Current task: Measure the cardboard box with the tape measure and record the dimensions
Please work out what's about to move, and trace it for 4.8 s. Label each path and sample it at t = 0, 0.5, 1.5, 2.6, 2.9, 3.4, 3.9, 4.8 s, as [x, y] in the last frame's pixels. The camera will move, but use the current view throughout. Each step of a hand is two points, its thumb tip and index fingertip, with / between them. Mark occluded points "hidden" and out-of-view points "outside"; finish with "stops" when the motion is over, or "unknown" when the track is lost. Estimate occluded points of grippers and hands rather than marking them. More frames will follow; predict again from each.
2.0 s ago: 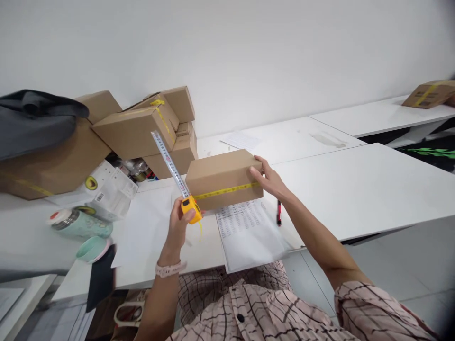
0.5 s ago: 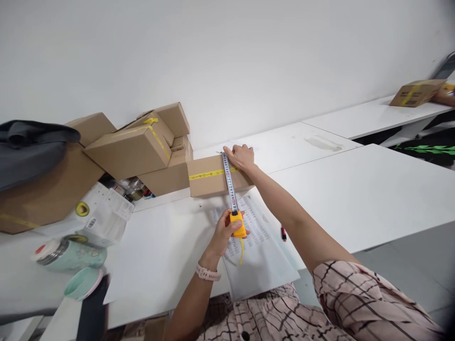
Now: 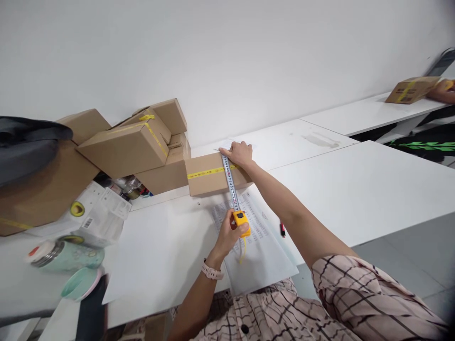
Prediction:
cardboard box with yellow tape: [217, 173] [218, 182] [226, 190] stops
yellow tape measure: [241, 224] [232, 253] [241, 270] [212, 180] stops
red and black pen: [282, 228] [282, 228] [282, 228] [288, 229] [277, 235] [233, 241] [229, 246] [229, 247]
left hand: [249, 224]/[243, 215] [242, 261]/[231, 237] [252, 288]/[234, 244] [247, 287]/[241, 263] [247, 284]/[239, 257] [248, 283]/[238, 260] stops
right hand: [221, 148]/[231, 152] [228, 153]/[234, 157] [276, 242]/[272, 236] [293, 228]/[299, 222] [277, 228]/[273, 227] [238, 238]/[231, 236] [229, 247]/[233, 250] [230, 246]/[237, 251]

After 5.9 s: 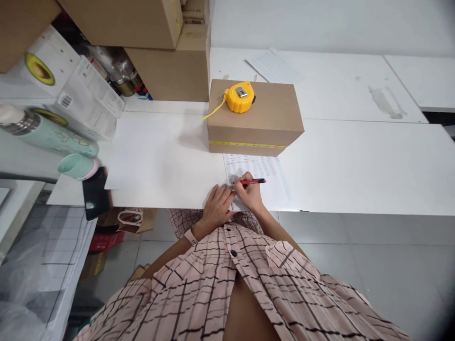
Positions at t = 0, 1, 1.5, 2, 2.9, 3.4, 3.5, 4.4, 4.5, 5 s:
yellow tape measure: [240, 97] [240, 97] [240, 97] [240, 97] [240, 97] [240, 94] [243, 90] [184, 87] [182, 90] [192, 92]
red and black pen: [250, 182] [249, 181] [249, 181] [252, 181] [309, 178] [336, 188] stops
left hand: [239, 209]/[236, 192] [239, 209]/[235, 193] [239, 209]/[235, 192] [239, 209]/[235, 193] [238, 212]/[236, 194] [247, 107]/[237, 72] [254, 105]/[242, 73] [187, 69]/[188, 80] [185, 73]/[185, 83] [196, 76]/[196, 88]
right hand: [235, 179]/[241, 185] [238, 181]/[242, 185] [238, 179]/[243, 185] [239, 179]/[244, 185] [295, 176]/[293, 167] [305, 176]/[303, 162] [313, 174]/[311, 163] [307, 93]/[312, 96] [297, 99]/[302, 101] [292, 102]/[294, 110]

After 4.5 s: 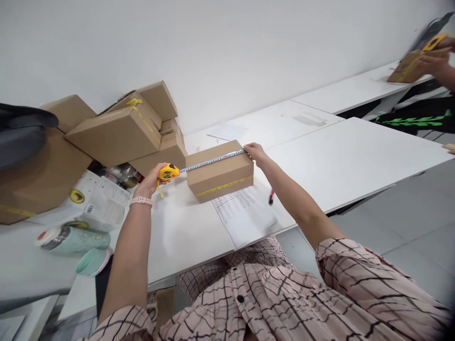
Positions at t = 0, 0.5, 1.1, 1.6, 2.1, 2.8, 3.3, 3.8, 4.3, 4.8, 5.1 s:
cardboard box with yellow tape: [220, 170] [220, 170] [220, 170] [220, 170] [220, 170] [217, 166] [212, 163] [211, 162] [211, 163] [218, 178] [219, 173]
yellow tape measure: [168, 172] [175, 171] [228, 217] [234, 197] [201, 205] [183, 181] [237, 211] [239, 211] [236, 212] [230, 234] [241, 245]
left hand: [168, 164]/[170, 168] [175, 162]/[178, 167] [226, 211]/[231, 199] [229, 186]/[237, 188] [208, 203]/[200, 192] [186, 176]/[181, 171] [242, 208]/[236, 201] [245, 211]/[239, 202] [240, 213]/[236, 203] [237, 240]/[227, 223] [248, 256]/[237, 229]
right hand: [242, 148]/[246, 148] [241, 150]/[245, 154] [226, 138]/[228, 144] [215, 146]/[216, 149] [245, 129]/[238, 136] [227, 134]/[230, 143] [216, 128]/[221, 142] [211, 135]/[221, 141] [213, 132]/[223, 142] [221, 163]/[229, 164] [252, 159]/[242, 162]

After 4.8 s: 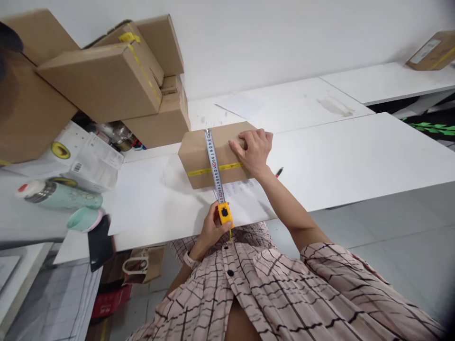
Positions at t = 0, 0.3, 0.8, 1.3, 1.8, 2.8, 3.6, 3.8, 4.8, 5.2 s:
yellow tape measure: [225, 214] [234, 226] [237, 240] [230, 218] [209, 141] stops
red and black pen: [279, 172] [279, 172] [279, 172] [279, 172] [277, 182] [229, 189] [226, 192] stops
left hand: [231, 222]/[224, 203] [240, 238]/[233, 211] [245, 255]/[243, 226] [238, 231]/[226, 196] [217, 145]/[206, 128] [241, 226]/[231, 207] stops
right hand: [229, 139]/[237, 141] [269, 140]/[254, 142] [300, 163]/[283, 163] [257, 191]/[254, 189] [278, 179]/[282, 172] [226, 191]/[232, 198] stops

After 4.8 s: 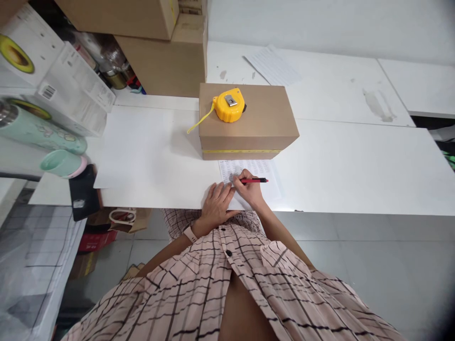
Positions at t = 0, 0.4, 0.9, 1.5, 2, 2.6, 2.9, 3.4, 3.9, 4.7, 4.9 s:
yellow tape measure: [230, 105] [230, 105] [230, 105] [230, 105] [230, 105] [230, 105] [230, 102] [263, 150] [159, 93] [178, 96] [198, 138]
red and black pen: [251, 180] [253, 181] [253, 181] [252, 181] [254, 180] [306, 185] [324, 199] stops
left hand: [240, 211]/[233, 189] [240, 211]/[234, 189] [240, 211]/[234, 189] [240, 211]/[234, 189] [240, 211]/[234, 189] [237, 191]/[232, 173] [236, 120]/[229, 83] [279, 158]/[267, 127] [154, 78]/[161, 86] [177, 86]/[178, 88] [210, 148]/[209, 128]
right hand: [234, 176]/[241, 183] [235, 175]/[242, 182] [235, 176]/[242, 182] [235, 175]/[242, 182] [236, 175]/[244, 182] [293, 176]/[290, 168] [302, 174]/[300, 162] [314, 142]/[289, 141] [303, 95]/[311, 94] [286, 101]/[289, 111] [305, 76]/[301, 88]

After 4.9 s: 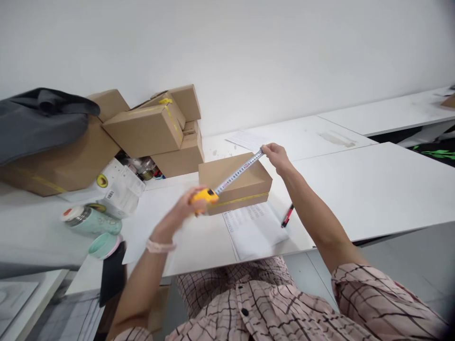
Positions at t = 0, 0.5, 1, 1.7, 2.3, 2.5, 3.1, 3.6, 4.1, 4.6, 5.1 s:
cardboard box with yellow tape: [235, 183] [235, 183] [235, 183] [236, 172] [232, 169] [230, 169] [230, 169] [230, 184] [234, 182] stops
yellow tape measure: [204, 198] [247, 211] [229, 218] [198, 185] [245, 219] [247, 221] [248, 222] [224, 248] [248, 270] [241, 240] [213, 182]
left hand: [211, 202]/[210, 190] [252, 203]/[253, 202] [236, 220]/[232, 204] [209, 183]/[199, 178] [256, 226]/[249, 212] [258, 228]/[250, 214] [259, 230]/[250, 215] [235, 258]/[223, 232] [257, 292]/[250, 251] [251, 256]/[239, 217] [228, 198]/[220, 178]
right hand: [260, 147]/[262, 152] [228, 156]/[231, 160] [247, 140]/[242, 144] [250, 147]/[251, 152] [240, 137]/[243, 152] [236, 142]/[242, 150] [236, 142]/[243, 150] [238, 168]/[245, 167] [283, 177]/[273, 183] [261, 224]/[253, 220] [249, 237]/[245, 224]

